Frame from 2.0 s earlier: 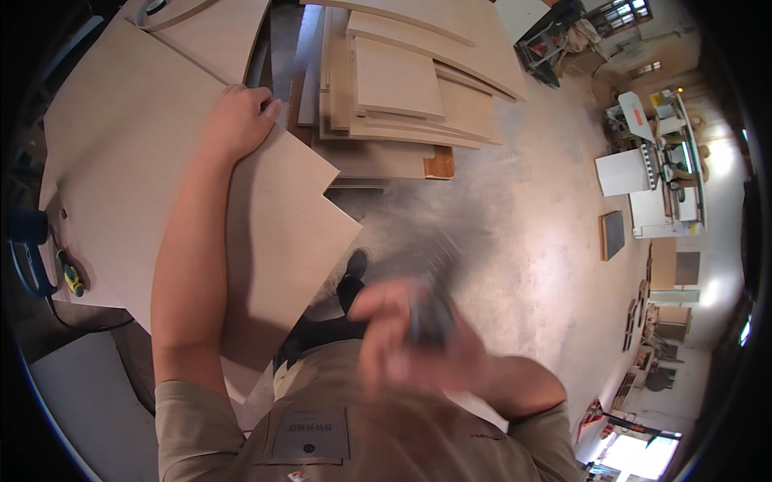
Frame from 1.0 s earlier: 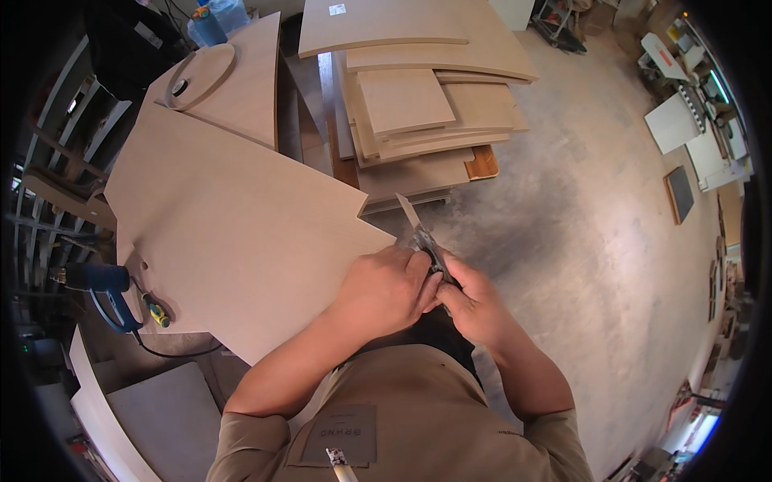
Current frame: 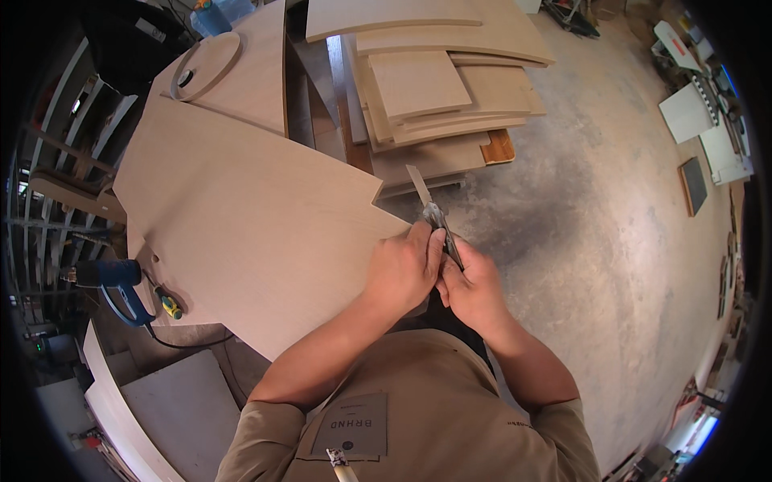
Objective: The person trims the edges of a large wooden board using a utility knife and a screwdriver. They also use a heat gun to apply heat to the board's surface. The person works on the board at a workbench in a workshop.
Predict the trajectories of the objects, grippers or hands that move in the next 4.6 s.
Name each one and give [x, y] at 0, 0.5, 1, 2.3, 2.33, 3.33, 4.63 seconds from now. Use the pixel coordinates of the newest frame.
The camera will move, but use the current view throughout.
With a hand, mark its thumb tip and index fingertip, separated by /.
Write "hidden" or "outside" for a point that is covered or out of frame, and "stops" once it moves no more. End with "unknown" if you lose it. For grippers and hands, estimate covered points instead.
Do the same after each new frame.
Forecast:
utility knife: [434, 217] [436, 221] [445, 226] [465, 228] [462, 225] [446, 215] [433, 205]
large notched wooden board: [250, 221] [250, 221] [250, 221] [250, 221] [250, 221] [268, 233] [272, 238]
left hand: [439, 234]/[426, 244] [441, 238]/[428, 241] [449, 246]/[437, 251] [317, 176]/[312, 166] [318, 166]/[313, 158] [361, 152]/[347, 166] [314, 135]/[303, 148]
right hand: [445, 256]/[431, 242] [443, 261]/[438, 231] [454, 268]/[449, 234] [490, 245]/[491, 227] [488, 240]/[488, 223] [470, 190]/[464, 188] [453, 183]/[454, 179]

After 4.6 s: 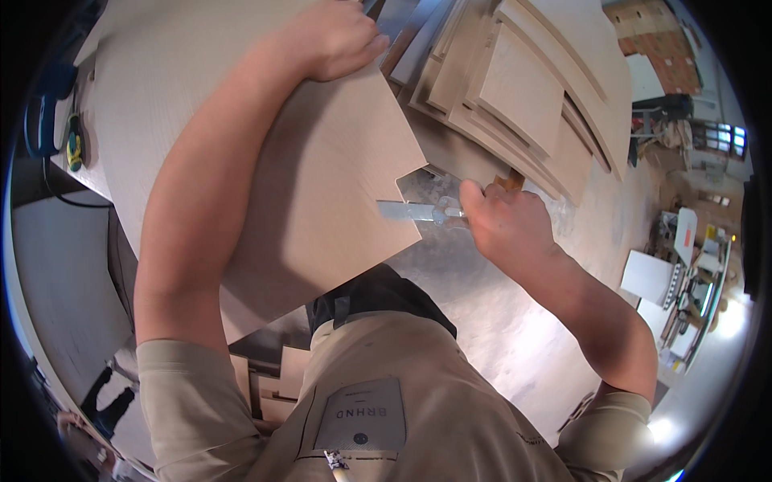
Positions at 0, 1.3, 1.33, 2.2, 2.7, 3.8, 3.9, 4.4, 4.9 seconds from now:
utility knife: [439, 213] [474, 186] [483, 186] [443, 225] [430, 221] [418, 212] [416, 213] [420, 209] [421, 206]
large notched wooden board: [235, 127] [235, 101] [234, 103] [234, 100] [239, 75] stops
left hand: [376, 41]/[348, 44] [389, 41]/[362, 51] stops
right hand: [475, 208]/[482, 208] [495, 210]/[503, 204] [499, 213]/[507, 208] [463, 239]/[467, 232] [458, 234]/[464, 230] [445, 236]/[450, 232] [445, 237]/[450, 232] [446, 228]/[453, 226] [449, 222]/[454, 223]

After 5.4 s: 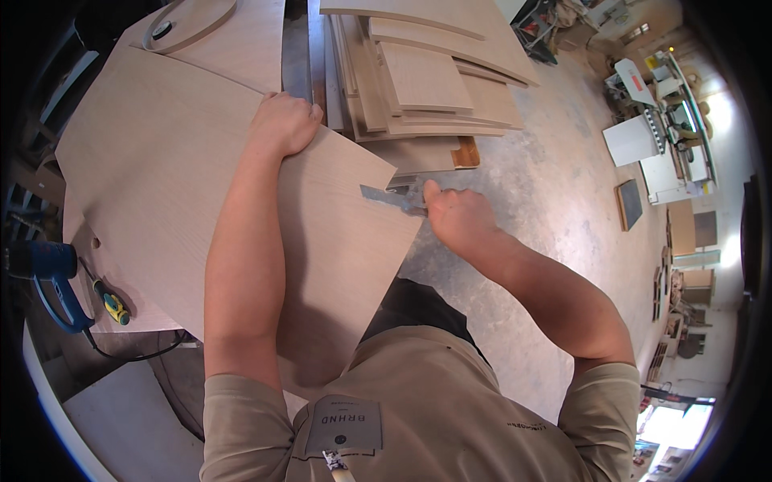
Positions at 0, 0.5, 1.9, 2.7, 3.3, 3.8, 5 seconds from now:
utility knife: [408, 202] [405, 196] [406, 180] [434, 162] [419, 207] [408, 199] [417, 212]
right hand: [436, 204]/[439, 201] [434, 207]/[436, 204] [430, 202]/[431, 197] [444, 181]/[446, 175] [441, 221]/[445, 206] [428, 211]/[430, 199] [436, 215]/[437, 203]

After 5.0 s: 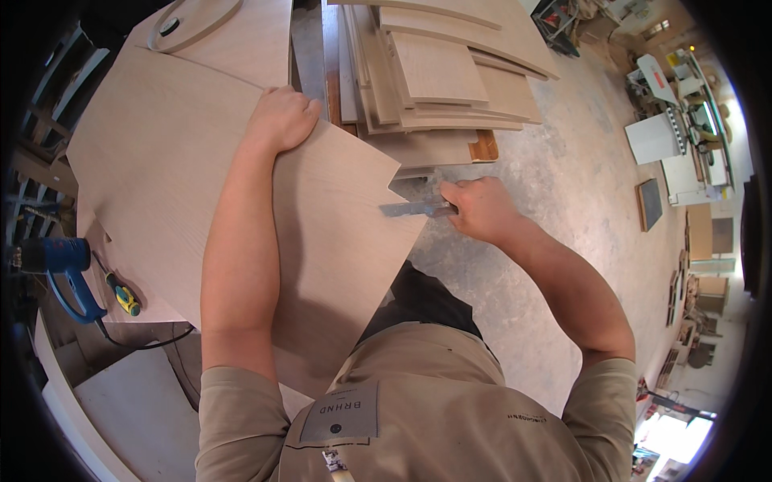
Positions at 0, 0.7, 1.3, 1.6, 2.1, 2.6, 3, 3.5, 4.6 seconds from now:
utility knife: [429, 207] [427, 205] [418, 205] [418, 202] [418, 200] [411, 179] [448, 182] [417, 201] [415, 185]
right hand: [449, 212]/[450, 199] [449, 207]/[451, 196] [445, 210]/[447, 198] [446, 204]/[445, 195] [444, 199]/[444, 190] [438, 184]/[442, 174] [454, 196]/[467, 184] [417, 215]/[448, 207] [410, 194]/[443, 199]

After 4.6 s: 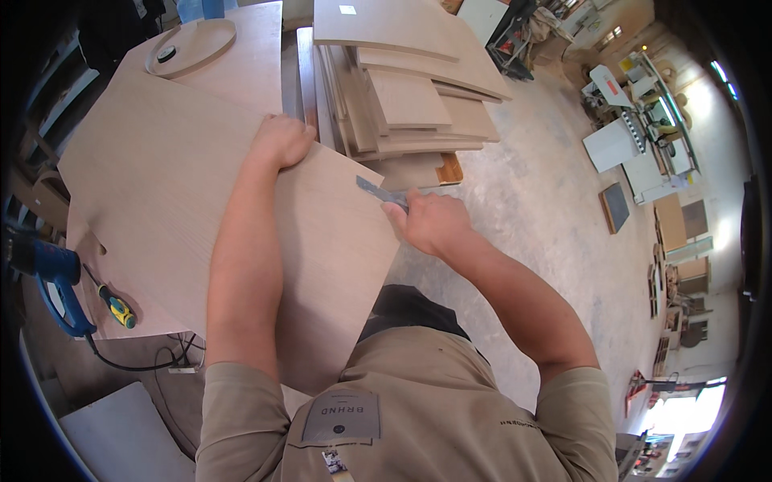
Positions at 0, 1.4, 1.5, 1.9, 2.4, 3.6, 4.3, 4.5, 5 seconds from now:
utility knife: [393, 199] [393, 168] [393, 183] [385, 198] [355, 196] [323, 140] [186, 201] [296, 166] [391, 207]
large notched wooden board: [222, 205] [215, 213] [217, 209] [219, 212] [221, 206] [223, 218] [223, 218] [223, 218] [231, 229]
left hand: [306, 131]/[295, 142] [290, 142]/[280, 158] [291, 141]/[280, 156] [290, 141]/[278, 157] [291, 145]/[279, 161] [144, 262]/[133, 262] [117, 291]/[100, 304] [113, 289]/[93, 292] [322, 148]/[309, 138]
right hand: [390, 206]/[418, 211] [400, 183]/[405, 166] [393, 197]/[394, 178] [388, 208]/[391, 197] [370, 212]/[363, 198] [350, 163]/[328, 126] [214, 219]/[207, 205] [313, 181]/[302, 163] [379, 212]/[383, 203]

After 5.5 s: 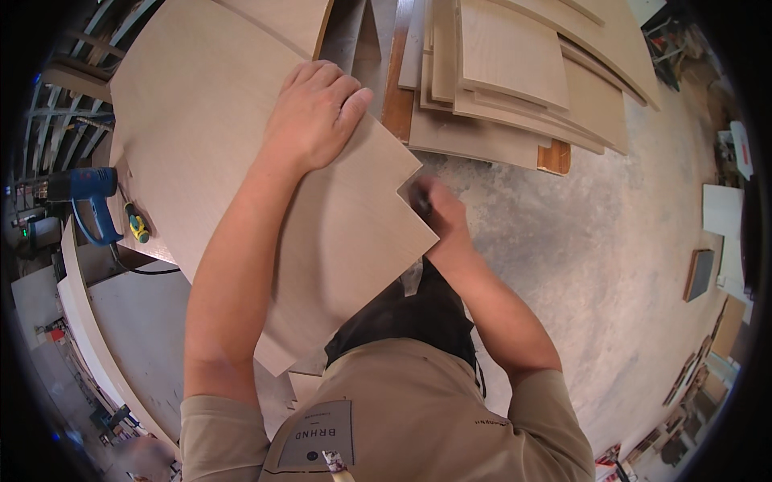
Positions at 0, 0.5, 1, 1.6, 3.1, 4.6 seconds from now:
utility knife: [420, 196] [444, 185] [437, 190] [424, 194] [437, 213] [522, 245]
large notched wooden board: [247, 175] [247, 170] [247, 171] [246, 174] [249, 173] [262, 185]
left hand: [359, 94]/[351, 91] [355, 91]/[351, 93] [352, 93]/[349, 91] [350, 95]/[350, 93] [345, 93]/[346, 90] [428, 205]/[422, 194]
right hand: [407, 202]/[414, 186] [423, 186]/[432, 175] [429, 200]/[430, 187] [447, 192]/[441, 185] [461, 202]/[453, 196] [497, 248]/[506, 248]

